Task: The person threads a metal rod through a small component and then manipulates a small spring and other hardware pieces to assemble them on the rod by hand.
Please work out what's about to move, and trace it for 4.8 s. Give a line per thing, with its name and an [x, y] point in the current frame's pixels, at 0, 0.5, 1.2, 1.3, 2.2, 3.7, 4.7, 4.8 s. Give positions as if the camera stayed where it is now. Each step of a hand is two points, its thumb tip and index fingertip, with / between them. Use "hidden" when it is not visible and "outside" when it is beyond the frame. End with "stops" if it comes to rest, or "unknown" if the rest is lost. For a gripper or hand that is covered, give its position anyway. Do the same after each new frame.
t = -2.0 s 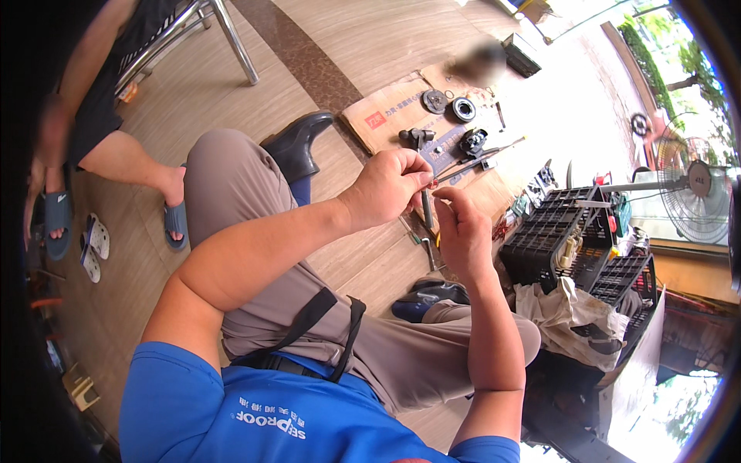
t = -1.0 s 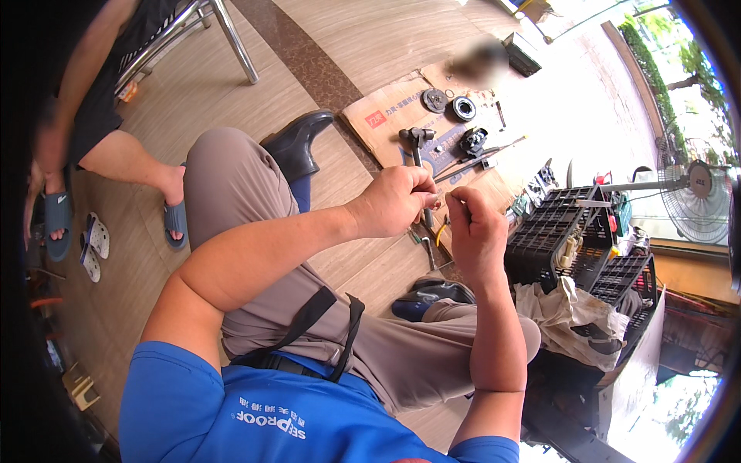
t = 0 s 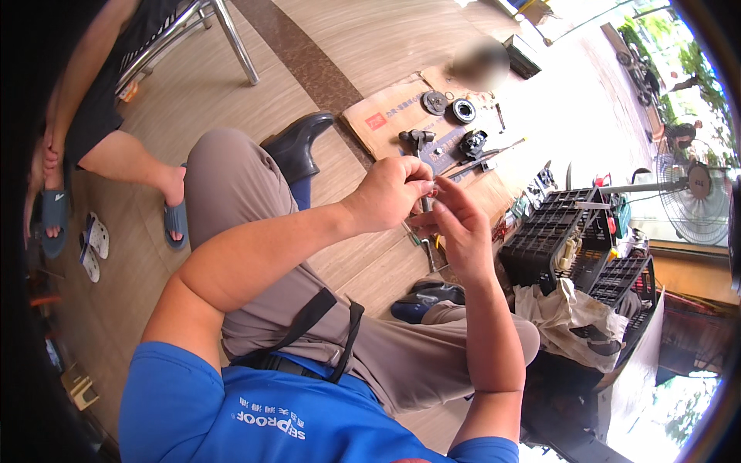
small reddish metal component with thin wire: [434, 190] [432, 192] [437, 203] [436, 203] [433, 189] [434, 204] stops
left hand: [428, 185]/[430, 188] [428, 186]/[429, 191] [431, 199]/[429, 200] [433, 200]/[430, 202] [430, 179]/[430, 186] [433, 199]/[430, 204] [431, 197]/[430, 202] [429, 192]/[429, 197]
right hand: [440, 201]/[437, 177] [435, 204]/[435, 207] [448, 200]/[449, 197] [448, 198]/[449, 196] [441, 209]/[443, 202] [451, 197]/[452, 194] stops

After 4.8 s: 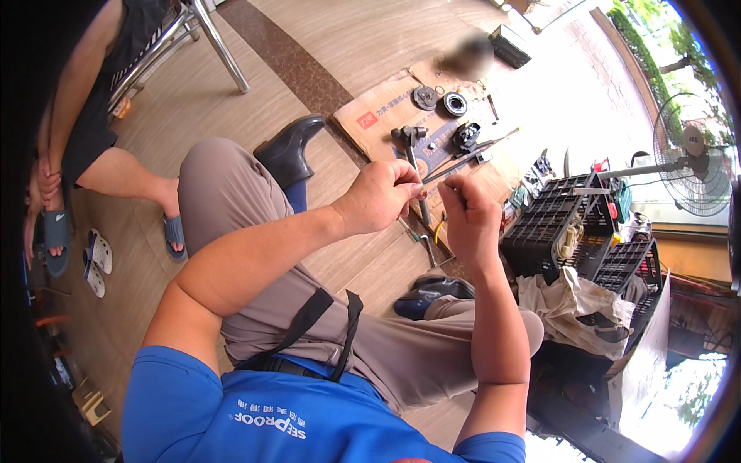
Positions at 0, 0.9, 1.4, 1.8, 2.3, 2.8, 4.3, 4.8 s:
small reddish metal component with thin wire: [421, 194] [420, 185] [422, 191] [425, 194] [427, 201] [418, 175] [427, 204] [412, 172]
left hand: [419, 187]/[419, 192] [413, 175]/[413, 177] [417, 184]/[418, 181] [419, 191]/[419, 185] [424, 193]/[423, 195] [414, 168]/[415, 173] [425, 197]/[425, 201] [408, 163]/[409, 169]
right hand: [444, 187]/[444, 185] [426, 196]/[425, 183] [429, 201]/[432, 199] [434, 200]/[437, 197] [443, 188]/[442, 188] [423, 201]/[425, 192] [441, 187]/[443, 185] [429, 192]/[423, 198]

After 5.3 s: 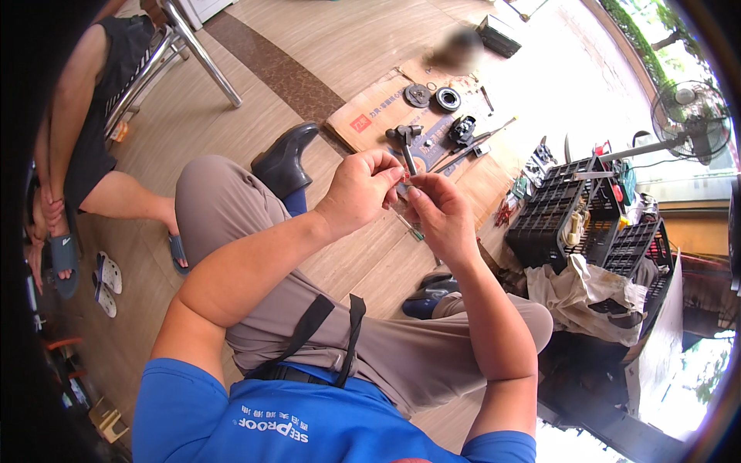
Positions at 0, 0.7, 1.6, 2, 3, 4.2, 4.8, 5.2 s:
small reddish metal component with thin wire: [405, 181] [416, 193] [409, 175] [415, 185] [411, 175] [413, 190] [420, 198] [409, 175]
left hand: [402, 168]/[402, 176] [412, 188]/[410, 193] [405, 166]/[406, 174] [411, 177]/[411, 183] [406, 168]/[408, 175] [410, 183]/[410, 189] [414, 193]/[416, 196] [405, 166]/[407, 174]
right hand: [411, 191]/[408, 181] [427, 193]/[428, 190] [418, 198]/[418, 190] [425, 195]/[427, 189] [424, 186]/[419, 193] [424, 191]/[427, 190] [428, 185]/[430, 183] [418, 196]/[416, 190]

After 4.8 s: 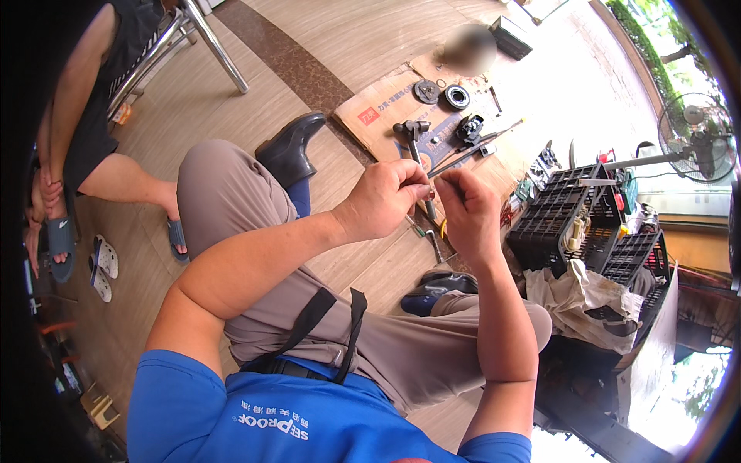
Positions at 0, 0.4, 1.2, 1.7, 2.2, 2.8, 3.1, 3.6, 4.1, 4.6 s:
small reddish metal component with thin wire: [430, 194] [420, 171] [431, 191] [433, 191] [419, 166] [422, 177] [425, 180] [431, 193] [426, 176] [427, 182]
left hand: [424, 189]/[425, 192] [417, 161]/[418, 169] [426, 186]/[423, 188] [428, 184]/[428, 189] [414, 158]/[414, 168] unknown
right hand: [439, 182]/[441, 179] [428, 192]/[426, 186] [441, 188]/[442, 184] [446, 178]/[446, 177] [427, 202]/[428, 195] [424, 190]/[424, 187] [429, 191]/[432, 190] [440, 186]/[442, 183] [433, 188]/[434, 185] [434, 194]/[435, 188]

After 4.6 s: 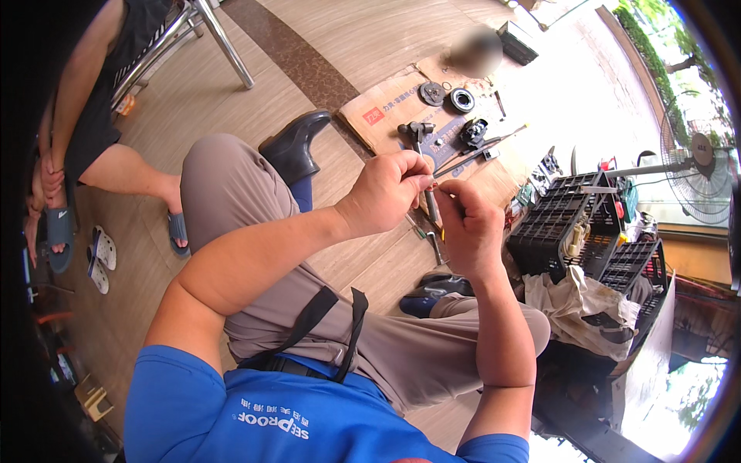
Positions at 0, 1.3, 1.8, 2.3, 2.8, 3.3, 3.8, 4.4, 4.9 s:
small reddish metal component with thin wire: [433, 184] [437, 200] [439, 194] [424, 170] [434, 196] [440, 207] [435, 190] [436, 193] [435, 186]
left hand: [428, 178]/[426, 182] [433, 193]/[431, 198] [434, 185]/[434, 190] [421, 161]/[422, 169] [430, 189]/[425, 189] [434, 199]/[433, 200] [430, 184]/[430, 189] [428, 184]/[426, 184] [433, 177]/[432, 184]
right hand: [439, 196]/[440, 191] [450, 186]/[452, 183] [453, 180]/[452, 181] [431, 203]/[432, 198] [451, 195]/[452, 190] [465, 181]/[464, 180] [463, 186]/[459, 176] [443, 199]/[442, 196] [445, 198]/[445, 192]

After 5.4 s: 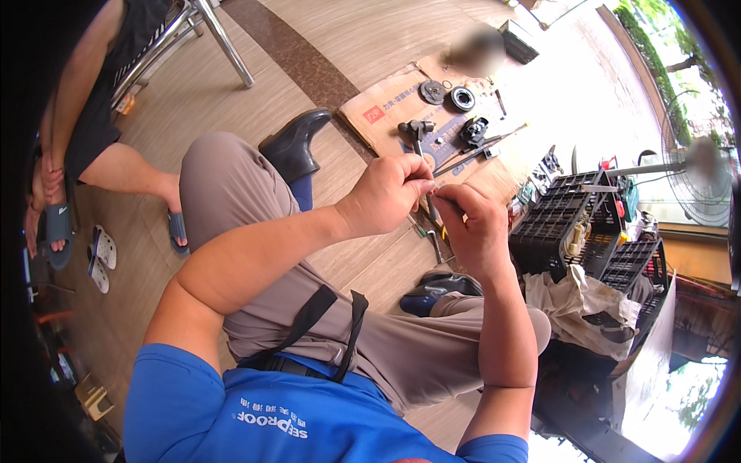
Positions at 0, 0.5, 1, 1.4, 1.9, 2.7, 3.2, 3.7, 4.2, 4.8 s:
small reddish metal component with thin wire: [434, 190] [441, 201] [435, 199] [437, 201] [434, 199] [437, 198] [428, 185] [432, 184] [435, 197] [420, 172]
left hand: [428, 187]/[427, 188] [434, 193]/[434, 196] [431, 192]/[430, 196] [433, 194]/[433, 200] [431, 191]/[429, 197] [433, 192]/[431, 195] [419, 176]/[419, 173] [419, 179]/[420, 177] [426, 195]/[429, 191] [414, 165]/[414, 167]
right hand: [440, 201]/[441, 195] [450, 192]/[452, 190] [449, 191]/[450, 187] [449, 189]/[450, 187] [447, 193]/[448, 188] [451, 188]/[455, 184] [432, 199]/[434, 194] [434, 203]/[437, 198] [447, 192]/[448, 192] [429, 200]/[428, 195]

